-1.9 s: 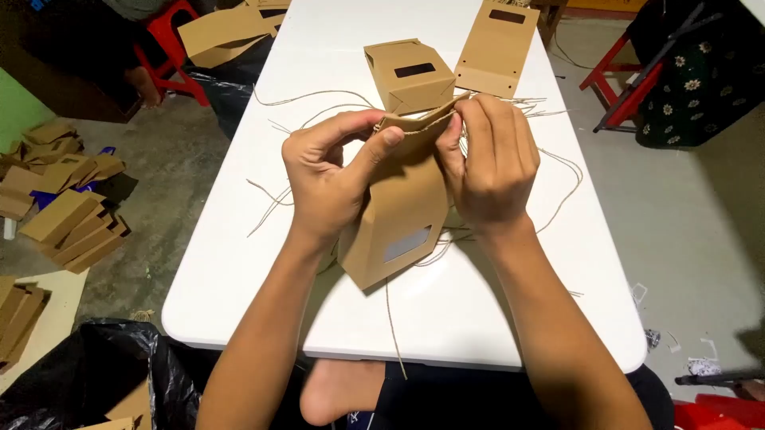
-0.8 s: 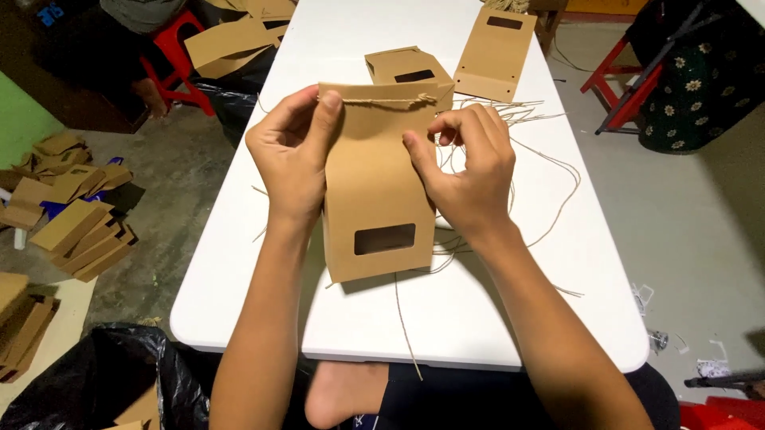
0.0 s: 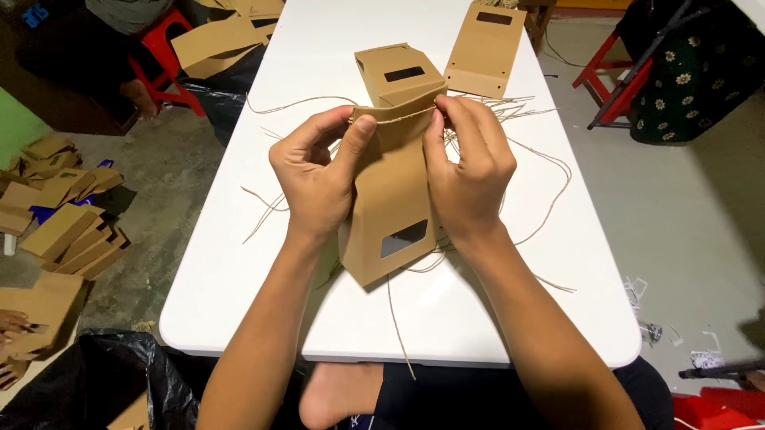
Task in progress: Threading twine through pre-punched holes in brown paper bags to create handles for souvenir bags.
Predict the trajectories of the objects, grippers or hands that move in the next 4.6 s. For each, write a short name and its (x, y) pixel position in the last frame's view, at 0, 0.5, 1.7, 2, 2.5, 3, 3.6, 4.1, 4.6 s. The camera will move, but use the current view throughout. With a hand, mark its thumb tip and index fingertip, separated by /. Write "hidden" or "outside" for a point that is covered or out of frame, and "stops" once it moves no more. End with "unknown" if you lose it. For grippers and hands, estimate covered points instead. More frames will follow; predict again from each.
brown paper bag with window: (392, 191) (388, 186) (433, 313) (438, 294) (444, 312) (409, 205) (379, 187) (387, 190) (383, 199)
piece of twine: (404, 117) (394, 105) (449, 213) (445, 205) (456, 208) (419, 128) (388, 109) (394, 115) (393, 121)
left hand: (375, 120)/(364, 110) (345, 100)/(337, 92) (463, 229)/(472, 220) (445, 192)/(459, 194) (460, 219)/(477, 219) (377, 110)/(374, 98) (342, 101)/(335, 95) (345, 103)/(360, 121) (346, 104)/(364, 127)
right hand: (439, 111)/(439, 95) (455, 109)/(442, 90) (454, 96)/(445, 110) (489, 87)/(481, 97) (466, 89)/(460, 108) (499, 99)/(476, 103) (466, 99)/(459, 105) (436, 103)/(433, 106) (424, 115)/(431, 124)

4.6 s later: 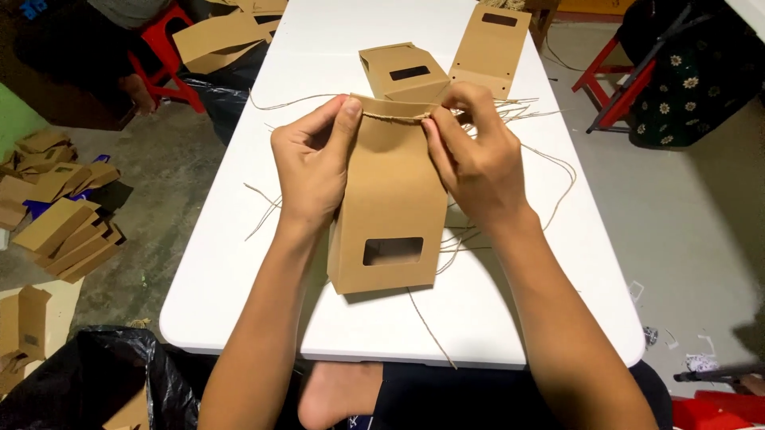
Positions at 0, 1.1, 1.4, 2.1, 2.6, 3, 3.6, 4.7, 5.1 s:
brown paper bag with window: (391, 197) (384, 197) (383, 190) (175, 250) outside outside stops
brown paper bag with window: (403, 72) (403, 72) (403, 72) (403, 72) (403, 72) (403, 72) (407, 74) outside outside
piece of twine: (400, 119) (396, 113) (393, 115) (260, 115) hidden hidden hidden hidden hidden
left hand: (355, 102)/(372, 125) (348, 102)/(347, 97) (345, 97)/(344, 90) (60, 118)/(75, 166) outside (152, 332)/(124, 336) (428, 74)/(369, 61) outside outside
right hand: (432, 114)/(438, 124) (429, 119)/(440, 123) (433, 119)/(442, 120) (450, 131)/(458, 104) (431, 135)/(436, 109) (442, 140)/(438, 137) (443, 145)/(439, 144) (441, 144)/(434, 142) (434, 149)/(432, 152)

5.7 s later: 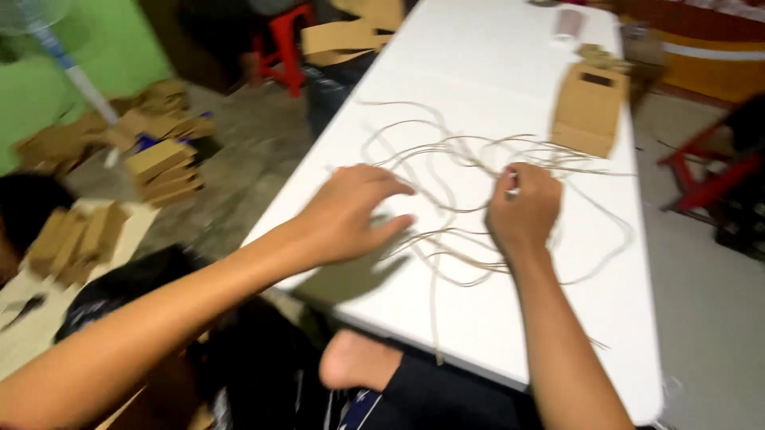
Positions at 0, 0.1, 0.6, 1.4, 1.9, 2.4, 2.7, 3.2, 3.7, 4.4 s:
brown paper bag with window: (588, 107) (588, 107) (588, 107) (593, 108) (568, 104) (560, 130) (538, 113) (563, 128) (536, 62) (396, 3)
left hand: (409, 220)/(414, 195) (490, 188)/(487, 171) (566, 145)/(561, 95) (561, 133)/(546, 102) (547, 51)/outside (574, 48)/outside (526, 19)/outside (502, 60)/(550, 45) outside/(531, 8) outside
right hand: (509, 178)/(507, 173) (518, 179)/(516, 174) (522, 195)/(521, 192) (519, 198)/(513, 197) (540, 153)/(612, 148) (612, 130)/(612, 128) (626, 61)/(687, 20) (642, 44)/(599, 27) (621, 7)/outside (427, 163)/(449, 169)

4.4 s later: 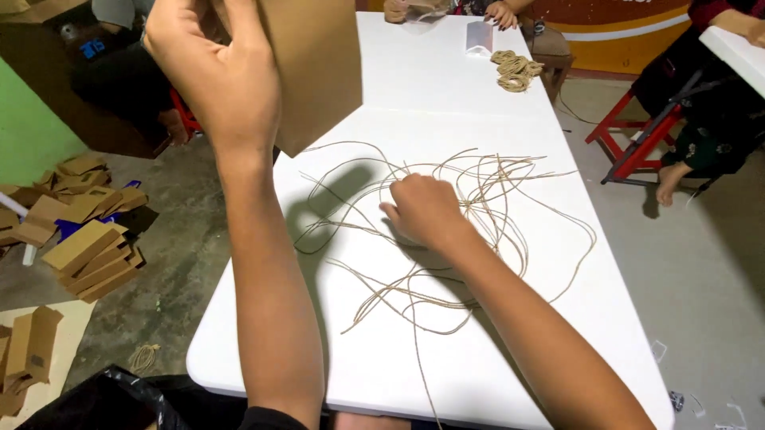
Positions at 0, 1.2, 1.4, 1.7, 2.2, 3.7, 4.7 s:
brown paper bag with window: (308, 66) (435, 175) (449, 222) (437, 224) (451, 159) (432, 174) (456, 212)
piece of twine: hidden (442, 35) (486, 89) (603, 31) (548, 26) (471, 40) (458, 182)
left hand: outside/(214, 37) (454, 110)/(454, 125) (486, 164)/(448, 173) (479, 170)/(449, 187) (462, 85)/(462, 111) (451, 73)/(482, 65) (467, 155)/(484, 157)
right hand: (383, 205)/(405, 205) (515, 83)/(474, 133) (451, 91)/(458, 130) (633, 21)/(546, 54) (583, 22)/(547, 67) (504, 61)/(486, 60) (472, 136)/(457, 137)

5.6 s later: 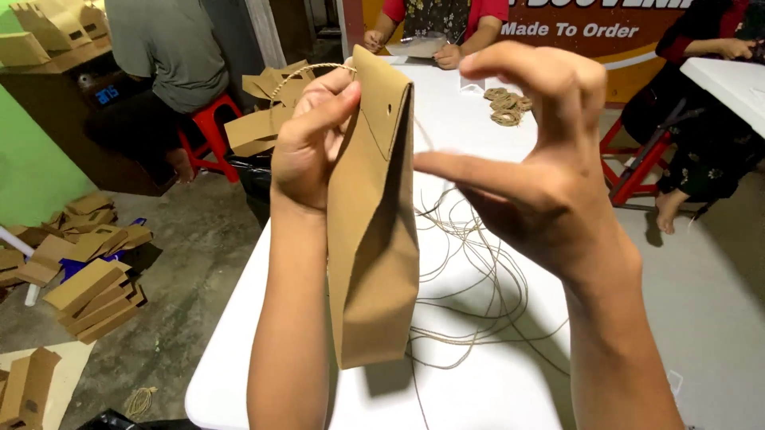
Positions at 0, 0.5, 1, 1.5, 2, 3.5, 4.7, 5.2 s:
brown paper bag with window: (373, 209) (395, 226) (391, 228) (407, 233) (408, 232) (421, 225) (425, 203) (416, 202)
piece of twine: (313, 67) (462, 135) (470, 118) (390, 87) (381, 86) (364, 70) (348, 85) (335, 96)
left hand: (358, 88)/(381, 80) (391, 98)/(414, 101) (402, 102)/(415, 107) (424, 109)/(434, 116) (420, 104)/(430, 109) (424, 92)/(441, 97) (401, 104)/(419, 89) (402, 113)/(409, 101)
right hand: (415, 160)/(407, 161) (561, 136)/(486, 156) (505, 144)/(477, 154) (492, 126)/(482, 117) (498, 117)/(482, 109) (505, 108)/(510, 109) (502, 134)/(501, 142) (501, 154)/(499, 154)

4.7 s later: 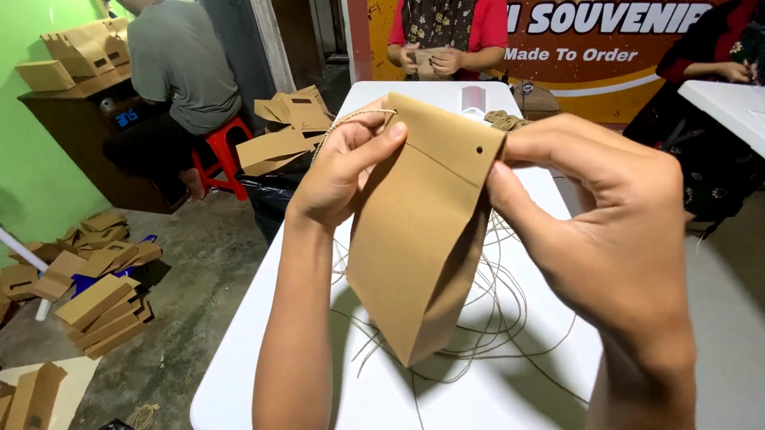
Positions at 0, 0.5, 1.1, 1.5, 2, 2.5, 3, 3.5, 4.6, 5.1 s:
brown paper bag with window: (424, 221) (416, 220) (419, 219) (422, 205) (417, 195) (426, 186) (394, 173) (409, 174) (422, 235) (407, 197)
piece of twine: (353, 116) (341, 125) (339, 136) (333, 123) (321, 108) (561, 85) (545, 79) (555, 86) (351, 255) (317, 190)
left hand: (402, 130)/(419, 117) (403, 138)/(410, 128) (402, 140)/(418, 139) (396, 121)/(410, 110) (382, 102)/(397, 103) (381, 95)/(392, 73) (349, 89)/(357, 66) (368, 93)/(376, 72) (429, 184)/(467, 165) (383, 137)/(403, 125)
right hand: (492, 158)/(491, 165) (493, 176)/(491, 176) (502, 166)/(493, 173) (516, 130)/(503, 145) (504, 105)/(506, 114) (662, 75)/(645, 93) (701, 94)/(634, 112) (679, 86)/(667, 106) (462, 178)/(458, 196) (523, 120)/(491, 133)

